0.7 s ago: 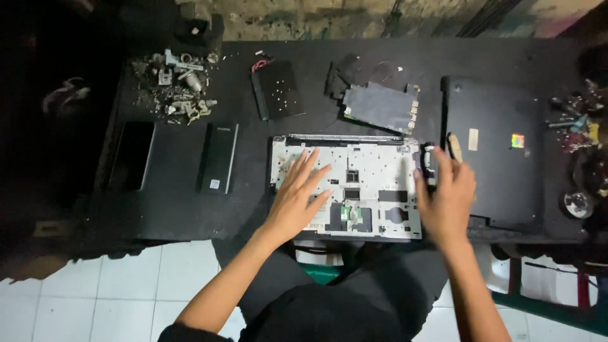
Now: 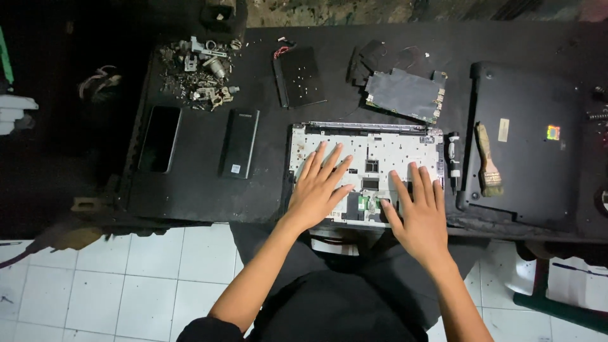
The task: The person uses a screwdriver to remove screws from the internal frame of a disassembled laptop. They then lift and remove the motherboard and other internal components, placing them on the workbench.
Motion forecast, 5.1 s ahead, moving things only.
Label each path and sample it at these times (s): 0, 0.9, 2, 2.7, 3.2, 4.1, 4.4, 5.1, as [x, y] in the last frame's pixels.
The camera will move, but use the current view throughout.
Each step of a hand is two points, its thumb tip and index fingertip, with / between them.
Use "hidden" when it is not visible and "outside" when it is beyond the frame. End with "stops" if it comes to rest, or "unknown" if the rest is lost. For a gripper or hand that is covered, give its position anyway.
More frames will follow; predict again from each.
wooden-handled paintbrush: [487, 161] [488, 150] [365, 193] [372, 143] [325, 149] [281, 157] [276, 204] [393, 165]
left hand: [355, 187]/[352, 158] [349, 194]/[353, 168] [349, 189]/[351, 167] [331, 184]/[341, 160] [382, 203]/[384, 194] [390, 206]/[388, 192] [386, 215]/[398, 189] [331, 180]/[331, 153]
right hand: [383, 204]/[391, 173] [481, 158]/[499, 161] [355, 220]/[361, 210] [374, 162]/[376, 158] [329, 172]/[328, 162] [289, 179]/[301, 185] [291, 229]/[287, 220] [389, 179]/[385, 179]

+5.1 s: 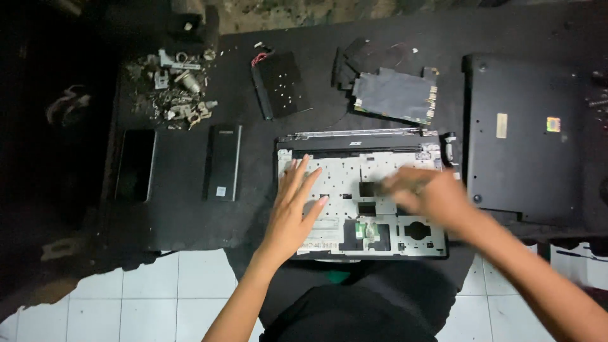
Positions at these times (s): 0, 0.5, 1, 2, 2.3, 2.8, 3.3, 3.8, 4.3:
wooden-handled paintbrush: [391, 187] [414, 203] [369, 208] [430, 161] [371, 253] [382, 268] [361, 264] [453, 158] [389, 213]
left hand: [325, 200]/[322, 170] [333, 198]/[328, 170] [326, 201]/[324, 170] [324, 202]/[322, 172] [324, 202]/[322, 171] [324, 201]/[321, 170] [322, 202]/[319, 172] [321, 204]/[319, 174] [160, 303]/[196, 274]
right hand: [386, 192]/[382, 191] [411, 192]/[425, 199] [372, 212]/[381, 219] [430, 165]/[446, 175] [376, 259]/[385, 267] [373, 279]/[373, 275] [366, 274]/[363, 246] [455, 144]/[469, 152] [388, 210]/[401, 198]

